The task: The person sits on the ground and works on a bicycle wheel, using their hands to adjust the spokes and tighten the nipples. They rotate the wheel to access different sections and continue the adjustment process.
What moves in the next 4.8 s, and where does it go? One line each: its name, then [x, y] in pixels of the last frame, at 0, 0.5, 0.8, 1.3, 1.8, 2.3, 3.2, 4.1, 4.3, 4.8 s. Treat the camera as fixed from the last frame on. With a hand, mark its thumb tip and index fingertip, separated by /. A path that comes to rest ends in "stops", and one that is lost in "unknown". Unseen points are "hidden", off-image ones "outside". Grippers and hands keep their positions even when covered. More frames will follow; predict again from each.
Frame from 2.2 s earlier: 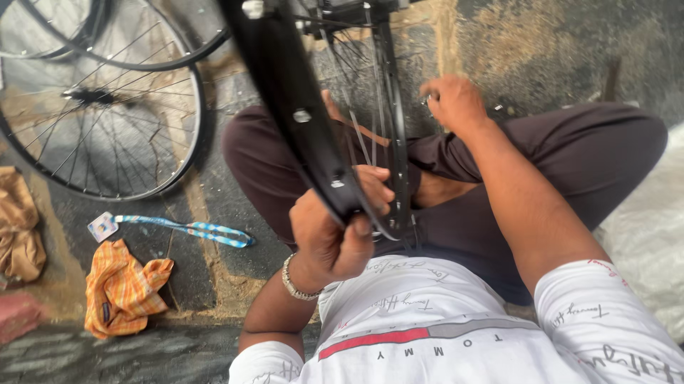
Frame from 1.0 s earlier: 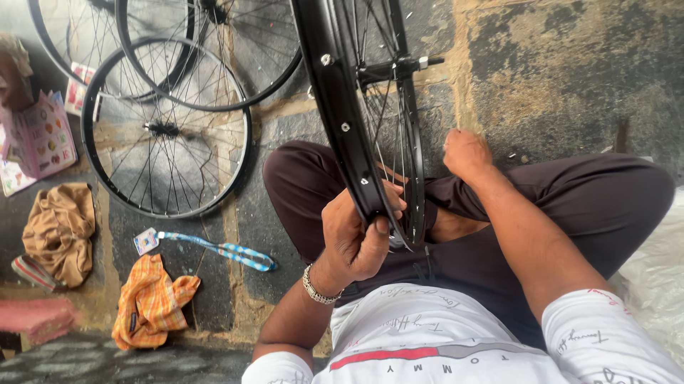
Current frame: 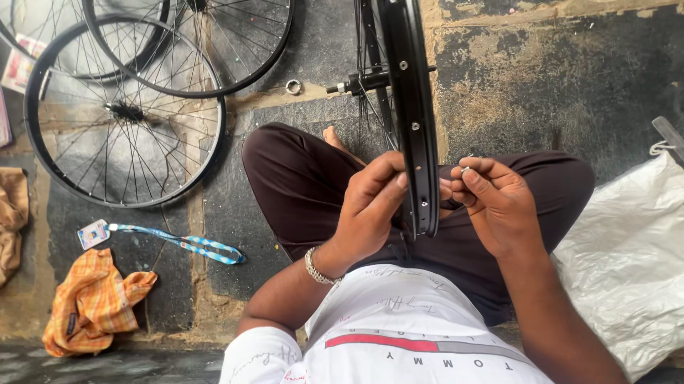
black spoked bicycle wheel: [390, 81] [377, 93] [376, 92] [373, 94] [374, 92] [361, 92] [359, 99] [363, 101] [365, 102] [369, 95]
small silver spoke nipple: [466, 170] [440, 191] [425, 182] hidden hidden hidden hidden hidden hidden hidden
left hand: [408, 173]/[424, 177] [404, 171]/[416, 167] [403, 172]/[417, 166] [406, 172]/[418, 161] [404, 174]/[416, 163] [380, 179]/[392, 162] [369, 171]/[376, 156] [376, 171]/[384, 161] [381, 181]/[387, 160] [380, 178]/[398, 162]
right hand: [474, 173]/[467, 166] [440, 201]/[453, 189] [424, 192]/[440, 182] [410, 197]/[417, 185] [405, 193]/[408, 182] [404, 193]/[404, 174] [400, 190]/[416, 194] [409, 189]/[425, 198] [408, 191]/[422, 193] [409, 185]/[425, 194]

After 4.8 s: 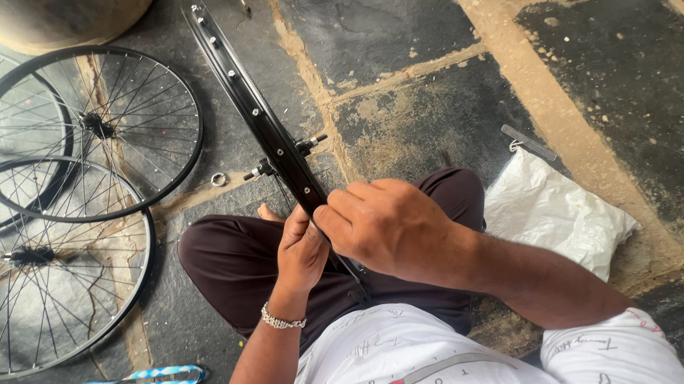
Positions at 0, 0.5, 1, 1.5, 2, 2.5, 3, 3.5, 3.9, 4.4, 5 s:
black spoked bicycle wheel: [283, 157] [281, 157] [283, 156] [283, 152] [290, 150] [289, 148] [297, 143] [296, 143] [293, 145] [293, 145] [289, 149]
left hand: [314, 223]/[326, 205] [316, 208]/[337, 197] [321, 211]/[334, 201] [337, 214]/[331, 183] [359, 227]/[357, 209] [343, 181]/[324, 169] [346, 210]/[348, 196] [346, 204]/[346, 189] [340, 199]/[354, 196] stops
right hand: [328, 219]/[342, 222] [398, 266]/[399, 260] [402, 287]/[395, 283] [375, 252]/[360, 236] [387, 248]/[381, 236] [388, 223]/[381, 212] [389, 224]/[385, 213] [390, 225]/[387, 216] [390, 223]/[385, 213] [367, 216]/[375, 208] [337, 211]/[343, 200]

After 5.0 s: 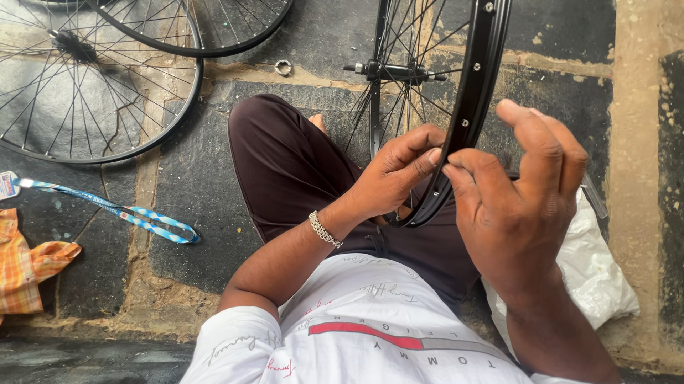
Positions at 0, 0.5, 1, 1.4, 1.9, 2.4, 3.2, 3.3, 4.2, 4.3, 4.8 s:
black spoked bicycle wheel: [411, 75] [411, 76] [407, 74] [408, 77] [396, 73] [408, 71] [417, 72] [415, 74] [433, 71] [432, 73] [438, 73]
left hand: [439, 155]/[454, 157] [441, 160]/[456, 152] [443, 146]/[464, 144] [447, 144]/[464, 159] [447, 143]/[462, 155] [446, 154]/[458, 162] [457, 148]/[473, 162] [471, 127]/[486, 149] [386, 127]/[369, 127] [387, 125]/[376, 122] [411, 142]/[420, 164]
right hand: [441, 167]/[460, 159] [456, 158]/[467, 159] [452, 159]/[463, 160] [455, 158]/[463, 158] [448, 170]/[462, 158] [421, 219]/[478, 176] [392, 222]/[395, 218] [399, 221]/[400, 224] [430, 191]/[430, 193] [425, 191]/[426, 192] [417, 205]/[415, 199]

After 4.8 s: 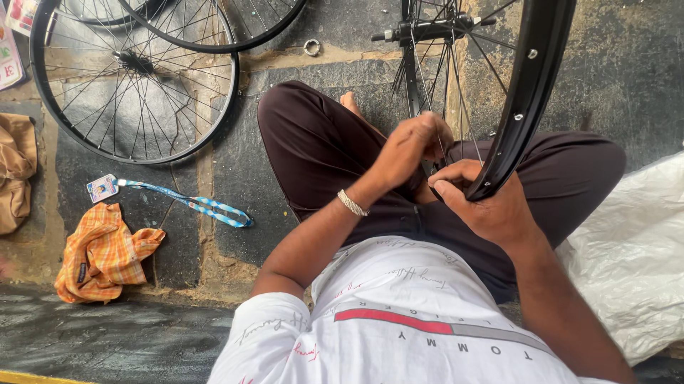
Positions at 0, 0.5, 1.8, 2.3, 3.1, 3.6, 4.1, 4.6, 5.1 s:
black spoked bicycle wheel: [449, 34] [444, 35] [442, 34] [430, 35] [462, 12] [463, 9] [468, 17] [453, 12] [435, 23]
left hand: [430, 117]/[444, 139] [401, 66]/[409, 45] [398, 80]/[389, 83] [458, 107]/[470, 74] [419, 85]/[434, 90] [443, 124]/[446, 135] [450, 131]/[452, 132] [436, 133]/[434, 125] [450, 131]/[443, 126]
right hand: [437, 186]/[434, 179] [433, 192]/[426, 179] [468, 153]/[458, 148] [457, 159]/[457, 142] [540, 111]/[552, 99] [461, 137]/[462, 134] [456, 133]/[456, 128] [470, 129]/[471, 127] [477, 171]/[470, 169]

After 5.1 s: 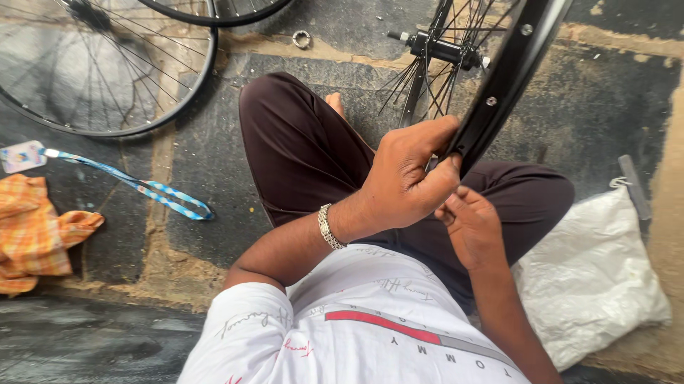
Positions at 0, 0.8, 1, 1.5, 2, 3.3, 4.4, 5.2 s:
black spoked bicycle wheel: [454, 55] [431, 61] [424, 61] [424, 61] [426, 58] [449, 64] [454, 68] [459, 71]
left hand: [453, 160]/[447, 155] [441, 163]/[434, 155] [443, 162]/[435, 154] [440, 162]/[439, 150] [440, 163]/[442, 146] [448, 149]/[460, 143] [449, 159]/[451, 152] [443, 161]/[454, 147]
right hand: [455, 195]/[448, 192] [455, 160]/[466, 151] [445, 161]/[457, 155] [441, 152]/[451, 148] [437, 154]/[454, 150] [463, 153]/[477, 158] [454, 163]/[476, 163] [461, 158]/[477, 168]

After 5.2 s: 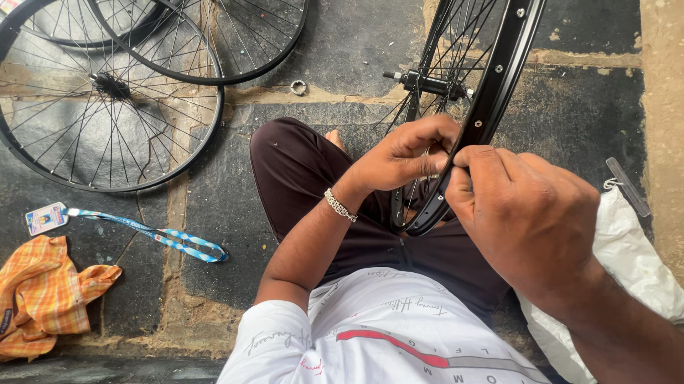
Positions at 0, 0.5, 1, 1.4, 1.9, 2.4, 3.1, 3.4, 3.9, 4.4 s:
left hand: [441, 166]/[449, 154] [442, 161]/[452, 150] [438, 163]/[448, 155] [443, 162]/[448, 166] [443, 165]/[453, 154] [442, 161]/[459, 154] [445, 111]/[452, 96] [469, 163]/[467, 142] [462, 178]/[476, 183] [466, 176]/[477, 183]
right hand: [456, 160]/[471, 166] [470, 203]/[483, 208] [431, 268]/[426, 263] [438, 237]/[428, 239] [433, 195]/[434, 203] [421, 212]/[426, 214] [489, 189]/[485, 186] [493, 182]/[490, 174] [469, 253]/[455, 251] [451, 273]/[443, 266]

